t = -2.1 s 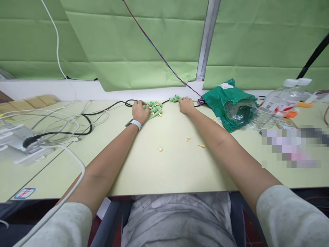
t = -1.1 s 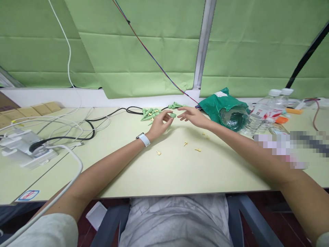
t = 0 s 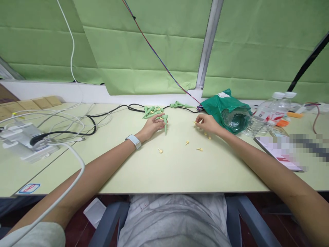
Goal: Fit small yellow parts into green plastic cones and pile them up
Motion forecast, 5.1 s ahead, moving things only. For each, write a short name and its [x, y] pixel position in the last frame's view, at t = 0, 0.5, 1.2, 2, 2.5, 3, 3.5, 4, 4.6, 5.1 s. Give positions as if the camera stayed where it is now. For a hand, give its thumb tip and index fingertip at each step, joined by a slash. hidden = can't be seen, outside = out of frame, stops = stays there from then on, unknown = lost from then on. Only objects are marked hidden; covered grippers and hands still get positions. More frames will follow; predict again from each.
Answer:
green plastic cone: [166, 121] [174, 128] [175, 129] stops
small yellow plastic part: [196, 124] [181, 126] [180, 126] [180, 130] [180, 129] [181, 129] [181, 128] [179, 127] [177, 126] [179, 129]
small yellow plastic part: [187, 143] [187, 143] [187, 143] [187, 143] [187, 143] [187, 143] [187, 143] [187, 143] [187, 143] [186, 130]
left hand: [167, 124]/[166, 115] [174, 130]/[173, 126] [175, 131]/[173, 129] [177, 132]/[175, 131] stops
right hand: [197, 124]/[196, 124] [181, 127]/[183, 127] [181, 128]/[182, 128] [182, 130]/[181, 132] [181, 128]/[181, 130] [183, 128]/[182, 131] [186, 129]/[183, 132] [184, 130]/[184, 125] [191, 141]/[186, 142] [189, 132]/[188, 130]

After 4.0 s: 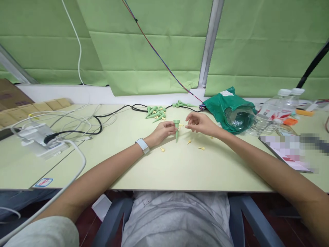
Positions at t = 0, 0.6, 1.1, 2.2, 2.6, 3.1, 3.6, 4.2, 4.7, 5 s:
small yellow plastic part: [189, 141] [188, 141] [188, 129] [187, 129] stops
left hand: [179, 131]/[176, 128] [178, 130]/[175, 128] [179, 131]/[176, 130] [183, 132]/[183, 132] [184, 132]/[184, 132] [183, 134]/[184, 133] stops
right hand: [186, 128]/[186, 124] [192, 140]/[188, 141] [191, 130]/[189, 129] [186, 129]/[187, 129] [187, 127]/[187, 132] [187, 128]/[188, 133] [189, 126]/[189, 134] [188, 130]/[189, 132] [190, 129]/[190, 135] [187, 131]/[188, 136]

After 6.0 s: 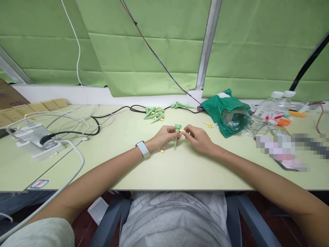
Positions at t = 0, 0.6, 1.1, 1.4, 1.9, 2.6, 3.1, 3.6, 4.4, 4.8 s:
green plastic cone: [177, 132] [177, 132] [178, 130] [178, 128] [171, 117] [153, 112] [150, 113] hidden hidden hidden
green plastic cone: hidden hidden hidden hidden hidden [187, 106] [187, 106] [185, 106] [176, 112] [173, 118]
small yellow plastic part: [180, 130] [180, 132] [181, 133] [181, 132] [173, 119] hidden hidden hidden hidden hidden
small yellow plastic part: [183, 132] [182, 134] [183, 135] [183, 134] [175, 121] hidden hidden hidden hidden hidden
left hand: [184, 136]/[182, 136] [183, 136]/[182, 136] [182, 135]/[176, 137] [182, 134]/[175, 135] [168, 123]/[166, 121] [149, 113]/[149, 113] [150, 115]/[150, 115] [149, 114]/[150, 115] [176, 114]/[176, 115] [171, 114]/[170, 117]
right hand: [183, 132]/[185, 136] [184, 131]/[184, 138] [184, 131]/[184, 138] [183, 131]/[184, 137] [185, 131]/[183, 134] [185, 133]/[183, 136] [189, 113]/[186, 111] [188, 109]/[188, 107] [176, 116]/[178, 116] [202, 120]/[201, 120]

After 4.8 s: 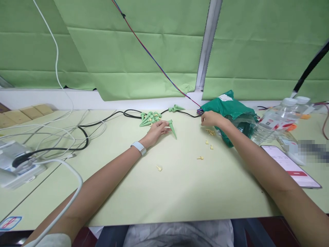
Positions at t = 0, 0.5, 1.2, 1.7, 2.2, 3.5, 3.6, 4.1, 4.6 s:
small yellow plastic part: hidden hidden [183, 128] [180, 129] [178, 127] [177, 128] stops
left hand: [169, 121]/[169, 123] [168, 122]/[170, 122] [168, 124]/[169, 123] [170, 125]/[170, 122] [172, 127]/[173, 123] stops
right hand: [203, 125]/[202, 124] [197, 126]/[195, 125] [182, 125]/[182, 126] [178, 128]/[181, 127] [175, 125]/[180, 125] [178, 128]/[180, 127] [177, 129]/[180, 127] [178, 130]/[180, 128] [176, 129]/[177, 129]

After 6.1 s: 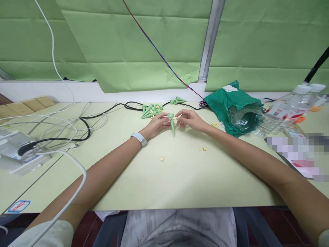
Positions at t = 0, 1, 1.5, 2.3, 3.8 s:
small yellow plastic part: hidden [189, 124] [179, 121] [177, 120] [178, 124]
right hand: [176, 118]/[177, 118] [192, 126]/[191, 126] [179, 122]/[181, 122] [174, 120]/[178, 121] [175, 119]/[178, 121]

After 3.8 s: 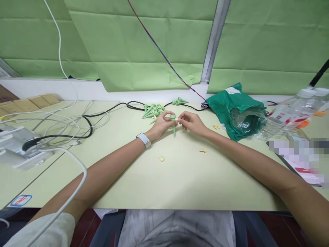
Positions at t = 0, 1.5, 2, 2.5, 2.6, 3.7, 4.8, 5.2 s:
green plastic cone: [174, 123] [175, 124] [174, 109] [152, 108] [152, 108] hidden hidden hidden
green plastic cone: hidden hidden hidden [177, 101] [177, 101] [179, 100] [178, 118] [174, 123]
small yellow plastic part: [177, 120] [177, 120] [176, 112] hidden hidden hidden hidden hidden
small yellow plastic part: [179, 124] [179, 121] [178, 113] hidden hidden hidden hidden hidden
left hand: [179, 122]/[174, 115] [180, 123]/[175, 115] [172, 115]/[167, 111] [151, 109]/[150, 110] [150, 110]/[150, 110] [145, 111]/[144, 108] [180, 122]/[179, 119] [176, 124]/[175, 115]
right hand: [177, 120]/[180, 121] [179, 118]/[184, 125] [182, 115]/[181, 120] [180, 121]/[179, 123] [180, 122]/[179, 123] [177, 107]/[176, 105] [184, 119]/[181, 113] [218, 124]/[219, 125]

